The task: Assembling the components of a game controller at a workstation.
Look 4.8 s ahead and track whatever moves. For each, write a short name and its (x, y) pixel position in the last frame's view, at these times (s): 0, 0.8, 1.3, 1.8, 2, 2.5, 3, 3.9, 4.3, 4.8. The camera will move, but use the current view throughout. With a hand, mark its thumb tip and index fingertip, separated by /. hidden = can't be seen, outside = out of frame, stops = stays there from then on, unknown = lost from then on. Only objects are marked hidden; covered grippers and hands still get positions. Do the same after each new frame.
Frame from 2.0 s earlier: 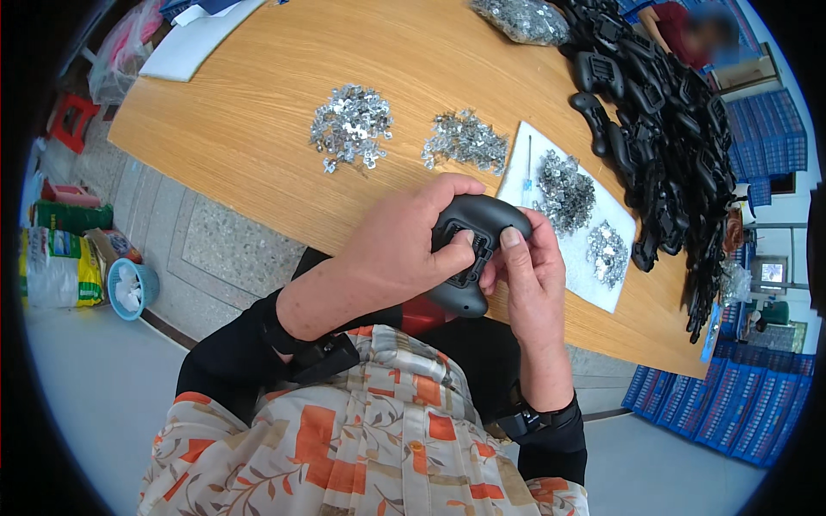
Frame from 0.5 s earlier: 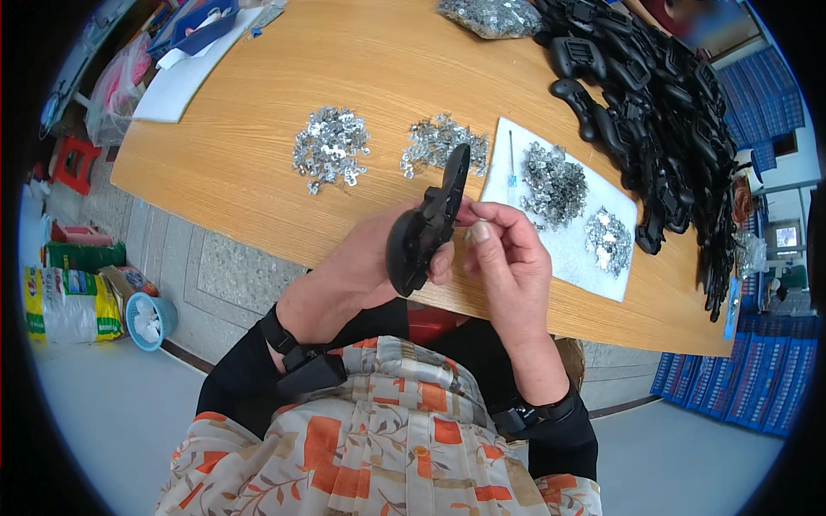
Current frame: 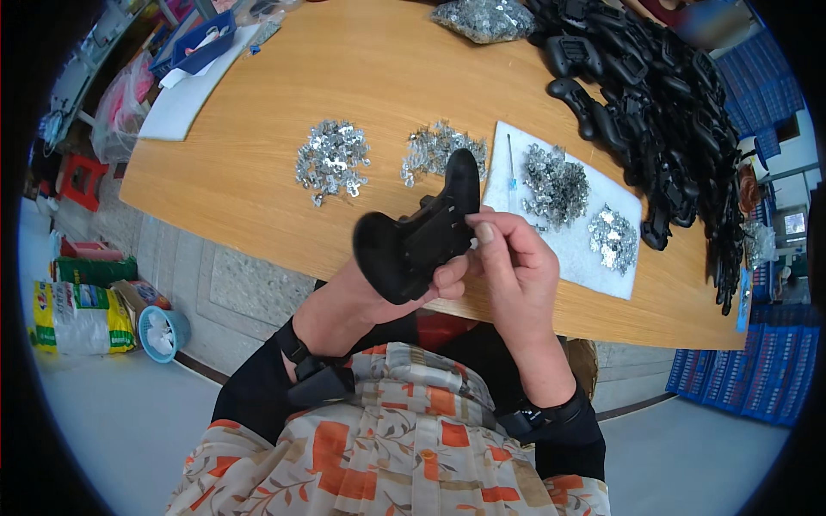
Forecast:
black game controller shell: (419, 235) (596, 382) hidden hidden hidden hidden hidden hidden hidden hidden
black game controller shell: hidden (647, 139) (652, 174) (638, 142) (606, 255) (481, 279) (480, 261) (518, 276) (541, 286) (537, 281)
small metal battery contact: hidden hidden hidden hidden hidden (537, 226) (573, 234) (599, 256) (552, 275) (547, 264)
left hand: (427, 221)/(470, 228) (566, 241)/(572, 253) (643, 155)/(619, 138) (664, 94)/(643, 86) (606, 183)/(586, 179) (466, 254)/(478, 251) (460, 245)/(469, 226) (492, 256)/(498, 209) (533, 278)/(536, 277) (537, 266)/(533, 271)
right hand: (477, 232)/(474, 230) (627, 362)/(617, 366) (587, 404)/(589, 405) (639, 386)/(638, 379) (636, 351)/(638, 342) (548, 238)/(550, 229) (572, 247)/(576, 239) (607, 255)/(598, 254) (564, 276)/(560, 270) (551, 274)/(553, 266)

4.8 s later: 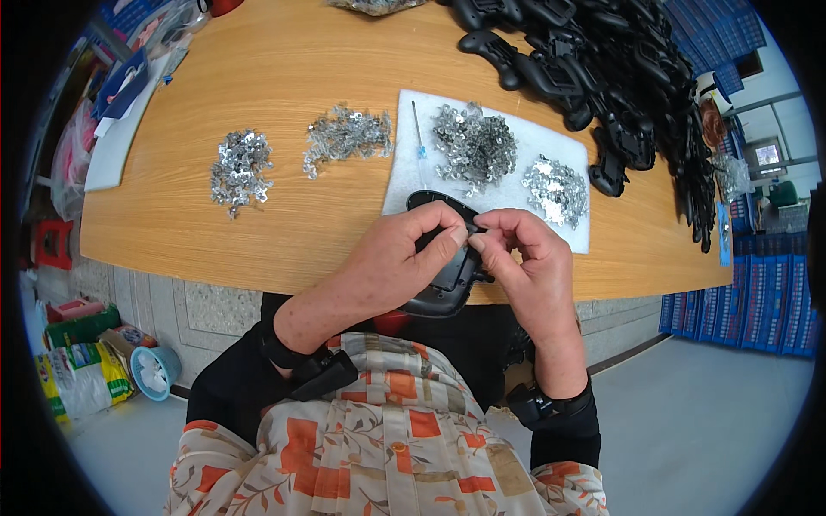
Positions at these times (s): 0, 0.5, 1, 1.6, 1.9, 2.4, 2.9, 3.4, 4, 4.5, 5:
black game controller shell: (443, 258) (448, 261) (484, 250) (448, 240) (452, 251) (450, 252) (453, 254) (424, 225) (436, 261) (433, 256) (441, 271)
small metal battery contact: (471, 232) hidden hidden (491, 237) (481, 235) (487, 236) (492, 237) (456, 276) hidden hidden hidden
left hand: (458, 237)/(457, 243) (453, 228)/(464, 210) (485, 238)/(485, 198) (427, 224)/(468, 219) (438, 241)/(465, 229) (444, 252)/(467, 217) (449, 269)/(466, 230) (427, 222)/(439, 194) (440, 247)/(457, 235) (438, 234)/(456, 229) (440, 249)/(455, 230)
right hand: (477, 243)/(480, 233) (530, 257)/(523, 260) (534, 277)/(523, 271) (505, 240)/(501, 236) (490, 238)/(491, 237) (483, 239)/(490, 237) (500, 235)/(494, 231) (473, 264)/(466, 262) (476, 247)/(486, 247) (481, 264)/(479, 234) (495, 244)/(479, 236)

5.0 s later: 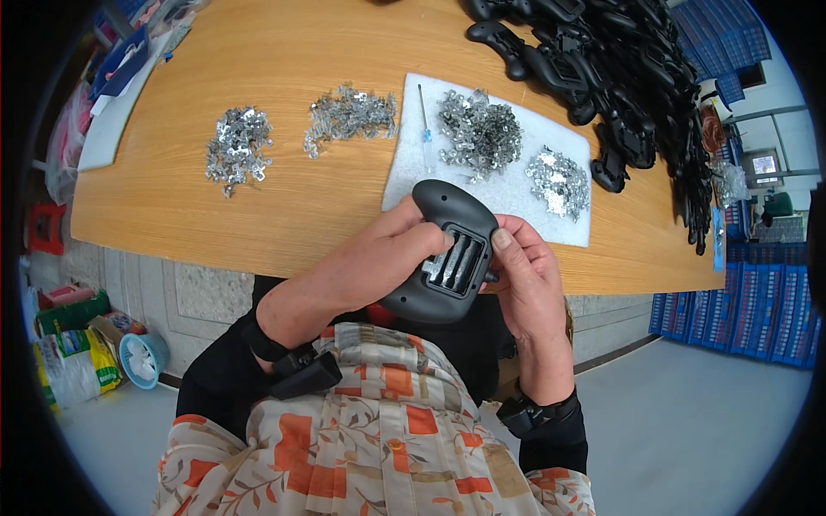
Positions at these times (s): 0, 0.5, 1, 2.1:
black game controller shell: (445, 254) (443, 274) (384, 239) (381, 243)
left hand: (443, 234)/(457, 216) (445, 257)/(454, 208) (422, 220)/(438, 217) (422, 256)/(428, 226)
right hand: (498, 231)/(481, 223) (482, 237)/(472, 229) (435, 216)/(427, 200) (422, 205)/(414, 208)

